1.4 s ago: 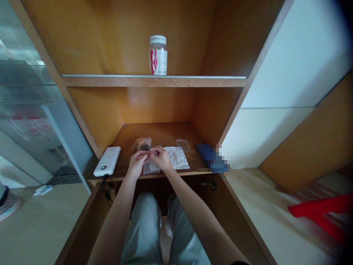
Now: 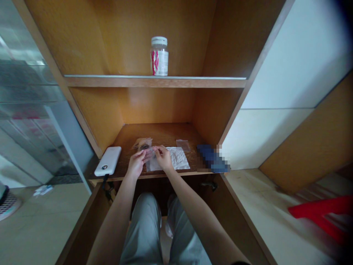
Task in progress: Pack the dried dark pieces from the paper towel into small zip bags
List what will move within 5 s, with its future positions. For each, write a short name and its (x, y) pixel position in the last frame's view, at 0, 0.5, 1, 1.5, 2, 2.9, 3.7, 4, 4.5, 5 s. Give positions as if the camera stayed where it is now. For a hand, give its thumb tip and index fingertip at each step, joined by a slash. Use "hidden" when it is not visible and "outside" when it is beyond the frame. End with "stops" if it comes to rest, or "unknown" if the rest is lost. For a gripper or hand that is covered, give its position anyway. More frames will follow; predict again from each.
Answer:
small clear zip bag: (150, 157) (149, 152) (158, 144) (162, 143) (180, 138) (182, 141) stops
left hand: (147, 152)/(149, 151) (144, 150)/(148, 147) (153, 158)/(152, 150) (153, 161)/(154, 153) (152, 160)/(155, 154) (150, 160)/(154, 154) (151, 160)/(154, 154) (150, 160)/(155, 154) (141, 154)/(144, 149) (138, 150)/(141, 144)
right hand: (155, 149)/(152, 150) (157, 148)/(155, 148) (163, 145)/(163, 142) (166, 144)/(166, 143) (182, 137)/(184, 135) (184, 143)/(183, 141) (184, 139)/(183, 136) (173, 140)/(171, 139) (168, 148)/(166, 146) (168, 148)/(165, 147)

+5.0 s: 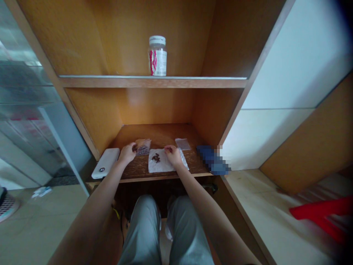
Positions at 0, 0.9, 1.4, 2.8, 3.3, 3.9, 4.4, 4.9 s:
small clear zip bag: (141, 146) (144, 143) (149, 152) (148, 153) (148, 151) (148, 153) (146, 153) (150, 156)
left hand: (137, 151)/(139, 145) (135, 147)/(137, 146) (142, 154)/(140, 152) (142, 154)/(139, 151) (147, 157)/(140, 150) (148, 158)/(147, 157) stops
right hand: (167, 150)/(164, 149) (167, 150)/(165, 148) (166, 150)/(162, 148) (158, 153)/(157, 154) (160, 151)/(160, 152) (157, 154)/(156, 155) (151, 157)/(151, 158) (157, 152)/(157, 153)

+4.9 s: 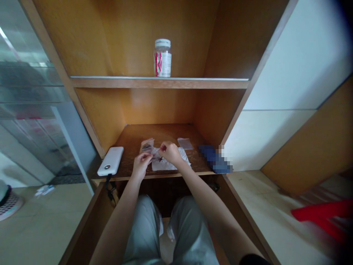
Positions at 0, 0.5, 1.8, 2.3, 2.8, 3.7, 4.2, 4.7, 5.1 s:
small clear zip bag: (154, 154) (151, 152) (152, 151) (151, 152) (151, 153) (153, 150) (152, 149) (149, 147) (152, 147)
left hand: (153, 156)/(151, 157) (153, 156)/(151, 157) (151, 157)/(149, 147) (151, 156)/(148, 149) (154, 156)/(150, 150) (157, 155)/(153, 145) (156, 152)/(152, 144) (155, 152)/(150, 142) (151, 153)/(148, 148)
right hand: (160, 151)/(160, 152) (160, 153)/(157, 153) (158, 149)/(157, 151) (167, 141)/(162, 139) (169, 143)/(160, 143) (169, 142)/(160, 144) (166, 145)/(163, 146) stops

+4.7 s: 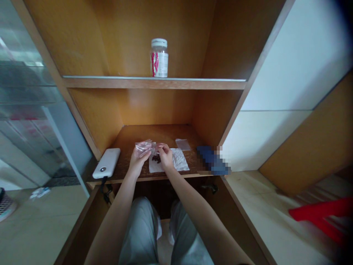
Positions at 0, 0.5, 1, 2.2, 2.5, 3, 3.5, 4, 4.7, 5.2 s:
small clear zip bag: (146, 148) (149, 148) (150, 148) (151, 152) (151, 154) (150, 159) (150, 159) stops
left hand: (152, 153)/(147, 144) (148, 155)/(145, 149) (147, 156)/(145, 149) (145, 152)/(145, 149) (148, 155)/(148, 152) stops

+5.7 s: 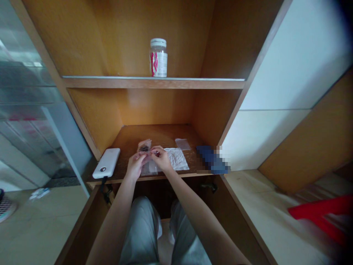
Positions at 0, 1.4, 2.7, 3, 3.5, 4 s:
small clear zip bag: (149, 163) (148, 153) (181, 142) (181, 142) (180, 142) (183, 144)
right hand: (151, 154)/(150, 154) (156, 148)/(154, 153) (184, 142)/(183, 139) (179, 143)/(182, 137) (178, 146)/(180, 138) (173, 142)/(172, 139)

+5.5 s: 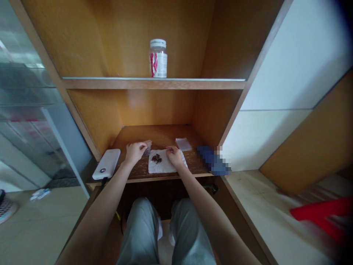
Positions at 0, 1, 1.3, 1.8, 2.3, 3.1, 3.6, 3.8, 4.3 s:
small clear zip bag: (145, 148) (147, 151) (147, 152) (147, 153) (148, 152) (146, 154) (145, 154) (145, 154) (148, 155)
left hand: (148, 147)/(148, 147) (137, 152)/(137, 152) (137, 152)/(136, 151) (138, 152)/(137, 149) (146, 155)/(144, 151) (148, 157)/(148, 156) stops
right hand: (169, 151)/(166, 148) (168, 150)/(165, 148) (161, 150)/(158, 151) (157, 154)/(155, 155) (157, 152)/(156, 153) (151, 156)/(150, 158) (150, 157)/(148, 156) (151, 155)/(149, 153) (155, 153)/(152, 150)

